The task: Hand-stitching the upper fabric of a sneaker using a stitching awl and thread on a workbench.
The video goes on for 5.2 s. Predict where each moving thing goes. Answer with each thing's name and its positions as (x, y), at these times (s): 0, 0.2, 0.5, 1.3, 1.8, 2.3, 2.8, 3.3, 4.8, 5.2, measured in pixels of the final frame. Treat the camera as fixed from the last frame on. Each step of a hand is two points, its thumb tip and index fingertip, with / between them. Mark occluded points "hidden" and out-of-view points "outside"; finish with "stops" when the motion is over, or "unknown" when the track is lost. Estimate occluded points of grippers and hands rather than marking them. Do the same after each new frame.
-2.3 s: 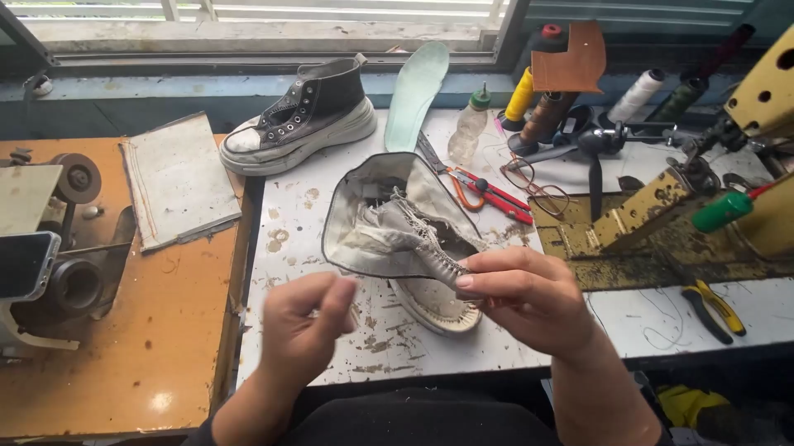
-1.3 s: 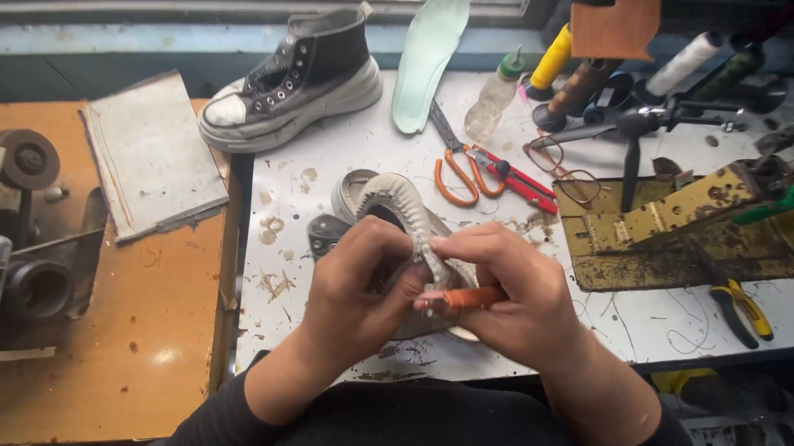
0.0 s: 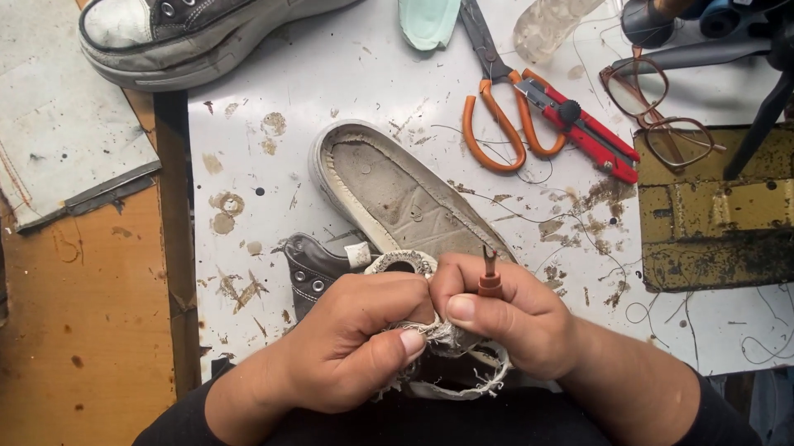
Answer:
detached canvas sneaker upper: (416, 328) (420, 319) (419, 318) (438, 314) (429, 319) (431, 326) (413, 317) (420, 317) (461, 335) (458, 333)
orange-handled seam ripper awl: (490, 282) (498, 280) (497, 283) (494, 260) (502, 300) (550, 237) (452, 349) (464, 340) (592, 236) (513, 301)
left hand: (418, 334)/(399, 343) (425, 330)/(412, 339) (445, 344)/(420, 329) (435, 320)/(432, 311) (405, 303)/(412, 302) (399, 297)/(402, 306) (396, 293)/(401, 305) (396, 297)/(403, 312) (434, 325)/(430, 332) (446, 343)/(429, 337)
right hand: (454, 304)/(462, 324) (459, 303)/(466, 314) (459, 322)/(461, 316) (463, 287)/(460, 270) (460, 321)/(456, 281) (537, 259)/(543, 229) (457, 369)/(464, 353) (469, 355)/(469, 341) (579, 259)/(578, 244) (469, 338)/(482, 325)

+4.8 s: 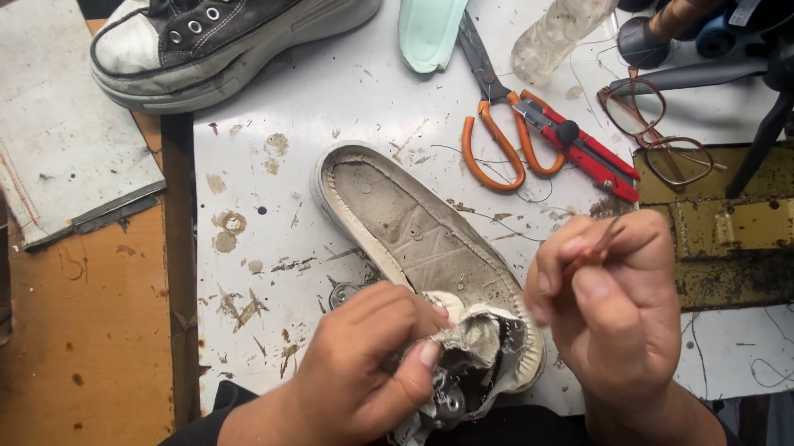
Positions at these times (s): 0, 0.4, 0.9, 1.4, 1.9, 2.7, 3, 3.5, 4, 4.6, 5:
detached canvas sneaker upper: (462, 353) (458, 351) (475, 357) (460, 344) (436, 353) hidden hidden outside outside outside outside
orange-handled seam ripper awl: (593, 251) (514, 318) (579, 286) (588, 298) (674, 346) hidden hidden outside outside outside outside
left hand: (434, 343)/(430, 350) (445, 363)/(428, 355) (405, 385)/(406, 407) (410, 370)/(426, 333) (433, 343)/(426, 251) unknown
right hand: (581, 275)/(580, 260) (469, 356)/(483, 342) (526, 300)/(535, 329) (549, 314)/(520, 305) (513, 372)/(532, 359) unknown

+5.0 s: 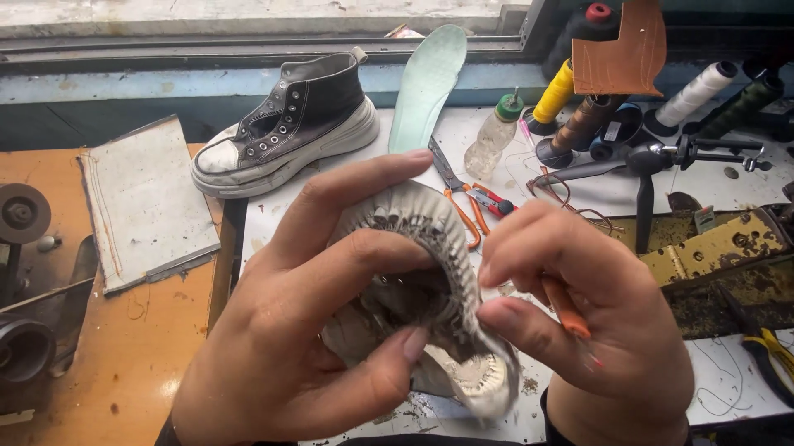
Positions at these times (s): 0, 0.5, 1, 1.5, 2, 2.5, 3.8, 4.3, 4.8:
detached canvas sneaker upper: (422, 291) (430, 303) (423, 310) (420, 299) (405, 268) (408, 263) (429, 236) (462, 279) (485, 308)
orange-handled seam ripper awl: (566, 310) (554, 288) (508, 302) (507, 306) (458, 311) (452, 307) (478, 288) (568, 250) (583, 271)
left hand: (410, 327)/(423, 273) (443, 315)/(414, 255) (425, 311)/(386, 316) (437, 314)/(408, 286) (398, 270)/(399, 258) (400, 256)/(381, 289) (448, 273)/(451, 283) (450, 297)/(448, 296) (429, 318)/(444, 330)
right hand: (491, 308)/(490, 286) (559, 321)/(575, 258) (492, 306)/(499, 286) (483, 309)/(500, 293) (448, 337)/(459, 306) (444, 333)/(448, 305) (472, 312)/(488, 287) (565, 294)/(530, 243) (522, 326)/(551, 255)

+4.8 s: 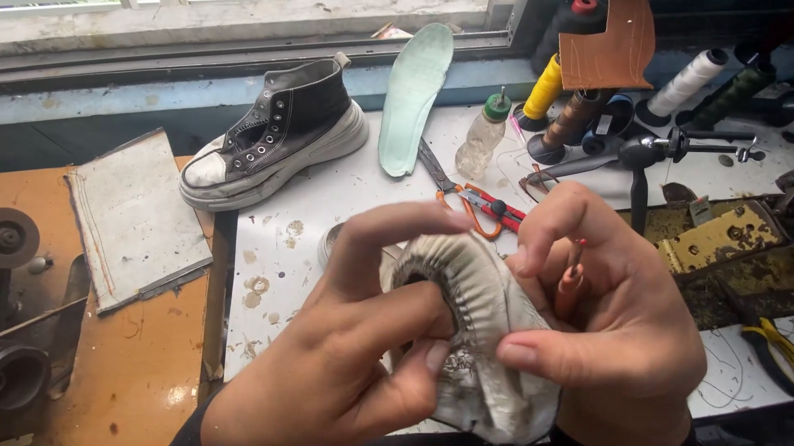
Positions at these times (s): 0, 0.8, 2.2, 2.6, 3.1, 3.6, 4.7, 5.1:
detached canvas sneaker upper: (471, 328) (426, 368) (372, 315) (395, 333) (445, 350) (415, 314) (460, 313) (465, 332)
orange-handled seam ripper awl: (568, 287) (534, 263) (441, 341) (455, 357) (755, 199) (516, 289) (566, 291) (552, 288)
left hand: (416, 340)/(431, 352) (410, 301)/(441, 271) (394, 319)/(385, 291) (413, 329)/(407, 305) (538, 419)/(547, 409) (407, 310)/(339, 273) (426, 328)/(419, 339) (402, 354)/(397, 369)
right hand: (509, 347)/(536, 271) (542, 292)/(536, 253) (451, 354)/(447, 339) (463, 379)/(461, 354) (738, 212)/(711, 219) (434, 362)/(454, 294) (508, 352)/(527, 292) (511, 366)/(517, 309)

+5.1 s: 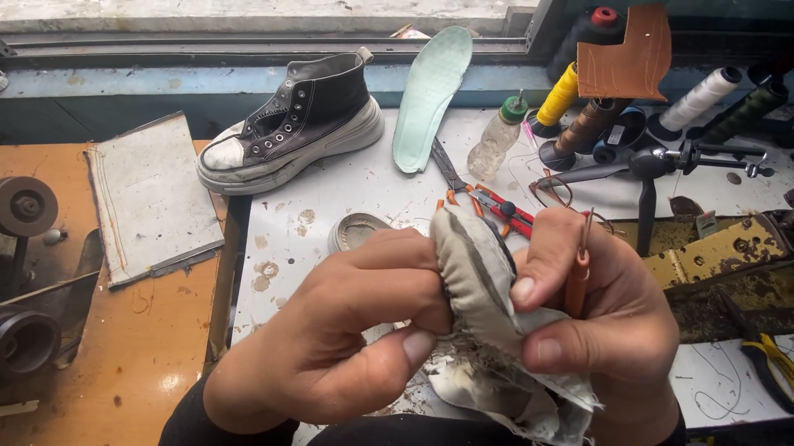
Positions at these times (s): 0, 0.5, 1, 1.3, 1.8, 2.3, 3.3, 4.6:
detached canvas sneaker upper: (490, 316) (436, 267) (422, 269) (418, 259) (424, 269) (427, 260) (441, 264) (446, 336)
orange-handled seam ripper awl: (577, 279) (570, 266) (567, 345) (489, 303) (469, 300) (473, 299) (482, 287) (490, 275)
left hand: (431, 331)/(421, 348) (425, 286)/(379, 227) (405, 296)/(433, 239) (419, 266)/(426, 223) (430, 294)/(427, 219) (433, 296)/(425, 212) (446, 307)/(436, 217) (467, 296)/(453, 276)
right hand: (533, 352)/(539, 299) (495, 293)/(508, 217) (556, 369)/(550, 268) (472, 340)/(487, 303) (467, 328)/(475, 300) (469, 314)/(473, 290) (478, 307)/(502, 294) (496, 307)/(518, 277)

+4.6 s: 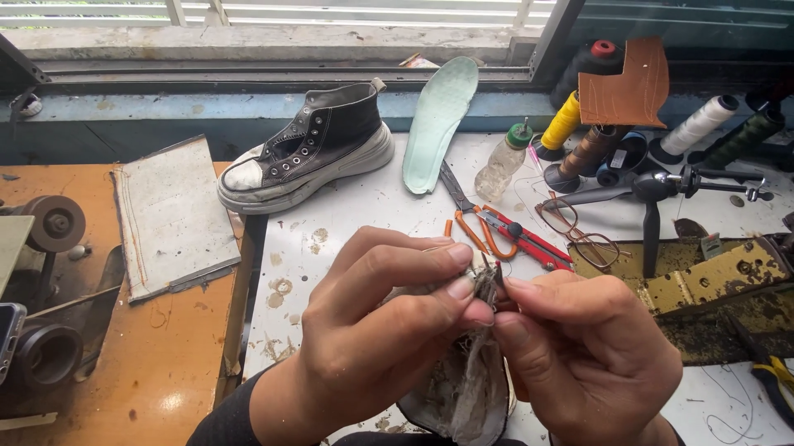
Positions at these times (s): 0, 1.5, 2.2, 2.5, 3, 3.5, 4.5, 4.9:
detached canvas sneaker upper: (462, 347) (431, 331) (439, 333) (432, 321) (444, 321) (451, 326) (448, 328) (445, 326)
orange-handled seam ripper awl: (500, 291) (459, 347) (489, 309) (480, 304) (487, 307) (495, 309) (474, 283) (465, 285)
left hand: (480, 309)/(467, 291) (442, 347)/(433, 316) (454, 359)/(418, 307) (440, 326)/(409, 337) (429, 326)/(426, 337) (415, 321)/(413, 356) (397, 299)/(373, 283) (457, 320)/(443, 312)
right hand: (507, 321)/(527, 293) (471, 361)/(462, 345) (476, 333)/(474, 301) (453, 336)/(445, 311) (466, 337)/(472, 322) (471, 345)/(487, 327) (492, 321)/(470, 288) (480, 326)/(461, 284)

